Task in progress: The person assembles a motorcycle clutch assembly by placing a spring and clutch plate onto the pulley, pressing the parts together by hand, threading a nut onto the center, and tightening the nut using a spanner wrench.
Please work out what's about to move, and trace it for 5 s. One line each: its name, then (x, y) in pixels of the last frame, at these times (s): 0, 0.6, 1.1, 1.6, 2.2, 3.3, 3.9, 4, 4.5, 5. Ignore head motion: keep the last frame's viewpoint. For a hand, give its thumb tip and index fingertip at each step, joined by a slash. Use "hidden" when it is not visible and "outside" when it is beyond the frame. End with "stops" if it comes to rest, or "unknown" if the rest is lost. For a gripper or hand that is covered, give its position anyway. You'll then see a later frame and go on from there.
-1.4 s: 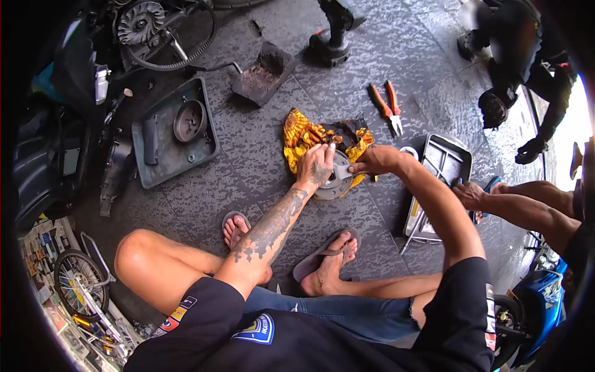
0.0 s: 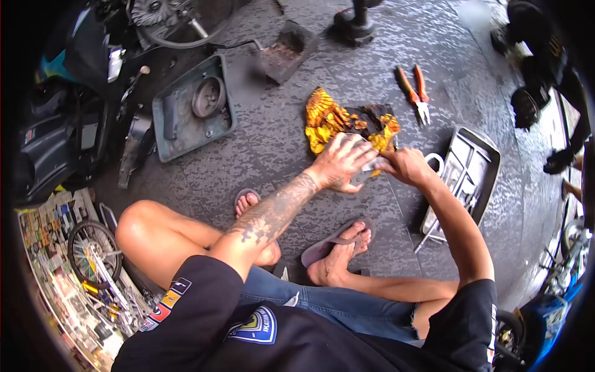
round metal clutch pulley assembly: (351, 164) (347, 160) (349, 164) (350, 165) (352, 165) (350, 168) (348, 168) (347, 167) (354, 165) (321, 177)
large flat silver spanner wrench: (395, 165) (392, 174) (390, 183) (389, 191) (398, 162) (393, 150) (397, 150) (389, 151) (388, 132) (310, 115)
dark worn wooden block: (286, 52) (286, 52) (286, 52) (286, 52) (286, 52) (286, 52) (293, 67) (297, 83) (290, 94) (290, 94)
yellow and black patterned rag: (344, 123) (344, 123) (344, 123) (344, 123) (344, 123) (344, 123) (344, 123) (344, 123) (344, 123) (365, 151)
left hand: (360, 186)/(376, 152) (361, 185)/(373, 153) (360, 187)/(379, 156) (360, 192)/(377, 156) (355, 153)/(358, 138) (368, 189)/(363, 137) (368, 175)/(366, 148) (367, 167)/(364, 142) (365, 183)/(354, 129) (311, 167)/(321, 146)
right hand: (376, 172)/(384, 159) (372, 179)/(390, 170) (368, 183)/(387, 178) (365, 187)/(385, 182) (374, 174)/(389, 163) (345, 100)/(356, 87) (306, 74)/(331, 56) (306, 91)/(338, 77) (426, 192)/(427, 189) (358, 171)/(381, 161)

